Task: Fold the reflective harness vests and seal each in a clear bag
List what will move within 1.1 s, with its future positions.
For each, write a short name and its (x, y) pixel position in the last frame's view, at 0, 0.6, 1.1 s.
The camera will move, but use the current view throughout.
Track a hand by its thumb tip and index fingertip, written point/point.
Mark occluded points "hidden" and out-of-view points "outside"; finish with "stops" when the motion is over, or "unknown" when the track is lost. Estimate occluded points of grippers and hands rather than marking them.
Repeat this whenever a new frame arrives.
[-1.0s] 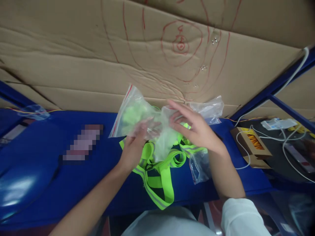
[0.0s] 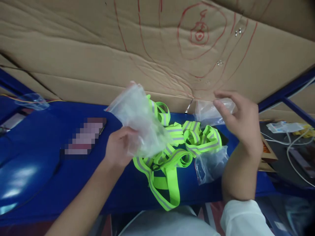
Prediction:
bunch of clear zip bags: (162, 141) (152, 124) (148, 123)
clear zip bag: (213, 110) (192, 90) hidden
right hand: (213, 107)/(214, 95) (203, 115)/(202, 106) (163, 155)/(150, 161)

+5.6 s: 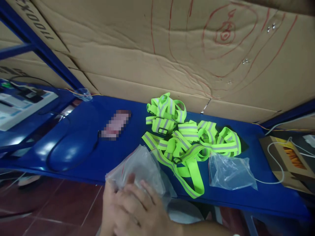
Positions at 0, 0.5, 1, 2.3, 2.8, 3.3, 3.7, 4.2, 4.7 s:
bunch of clear zip bags: (139, 172) (128, 171) (135, 175) (252, 134) stops
clear zip bag: (231, 172) (231, 172) (231, 172) (231, 172) (233, 178) (287, 125) hidden hidden hidden
neon reflective harness vest: (178, 157) (178, 157) (178, 157) (178, 157) (178, 157) (178, 157) (178, 157) (174, 153) (165, 154)
neon reflective harness vest: (220, 140) (220, 140) (220, 140) (220, 140) (220, 140) (220, 140) (220, 140) (208, 135) (207, 139)
right hand: (122, 220)/(115, 201) (131, 206)/(129, 181) (128, 211)/(133, 177) (250, 154)/(266, 137) (225, 198)/(221, 179) (258, 143)/(263, 134) (243, 160)/(239, 156) (225, 153)/(220, 142) (228, 145)/(236, 134)

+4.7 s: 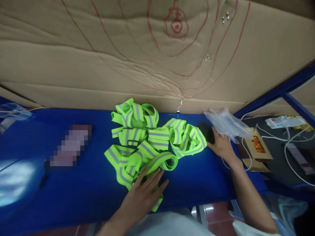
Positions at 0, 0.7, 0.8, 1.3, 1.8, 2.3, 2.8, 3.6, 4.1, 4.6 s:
neon reflective harness vest: (140, 165) (134, 158) (136, 160) (130, 162) (131, 168) (134, 168) (135, 176) (159, 178) (148, 178) (152, 185)
neon reflective harness vest: (186, 138) (186, 138) (186, 138) (166, 136) (169, 137) stops
left hand: (164, 191)/(169, 180) (142, 178)/(150, 172) (143, 186)/(149, 175) (131, 170)/(136, 163) (118, 178)/(122, 173) (121, 183)/(102, 166) (89, 196)/(89, 195) (127, 184)/(123, 169) (114, 177)/(105, 168) (118, 205)/(129, 186)
right hand: (205, 140)/(212, 128) (204, 140)/(210, 130) (203, 142)/(209, 130) (177, 148)/(174, 133) (183, 168)/(182, 156) (151, 195)/(144, 184) (172, 172)/(166, 173) (187, 165)/(179, 165) (186, 189)/(181, 165) (153, 179)/(148, 161)

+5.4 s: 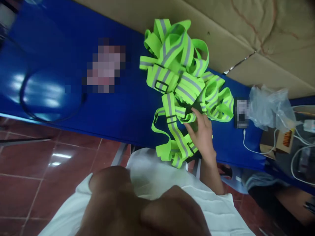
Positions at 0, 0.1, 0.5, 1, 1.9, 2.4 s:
neon reflective harness vest: (175, 134) (176, 131) (176, 130) (180, 131) (180, 140) (179, 142)
right hand: (185, 123)/(191, 109) (186, 123)/(191, 109) (187, 123)/(190, 109) (196, 127)/(195, 124) (189, 127)/(191, 109) (189, 129)/(193, 109)

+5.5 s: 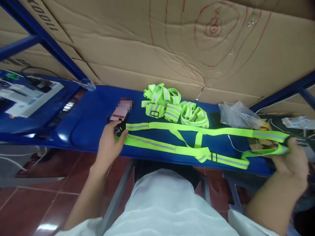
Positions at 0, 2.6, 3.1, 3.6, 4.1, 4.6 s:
neon reflective harness vest: (197, 141) hidden hidden (174, 143) (185, 142) (184, 137)

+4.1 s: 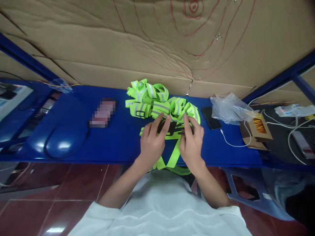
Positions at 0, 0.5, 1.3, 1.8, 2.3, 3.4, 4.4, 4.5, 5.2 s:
neon reflective harness vest: (171, 146) (170, 140) (169, 140) (169, 145) (164, 142) (167, 141) (172, 140) (171, 143) (171, 137)
left hand: (161, 132)/(172, 116) (161, 128)/(166, 110) (167, 153)/(168, 122) (172, 146)/(169, 136) (164, 137)/(163, 141) (172, 143)/(171, 135) (183, 138)/(176, 123) (182, 140)/(172, 126) (179, 141)/(173, 129)
right hand: (187, 132)/(184, 114) (184, 128)/(184, 109) (174, 132)/(181, 115) (169, 141)/(175, 117) (172, 139)/(169, 135) (163, 150)/(160, 126) (168, 142)/(171, 105) (165, 158)/(166, 113) (177, 132)/(180, 137)

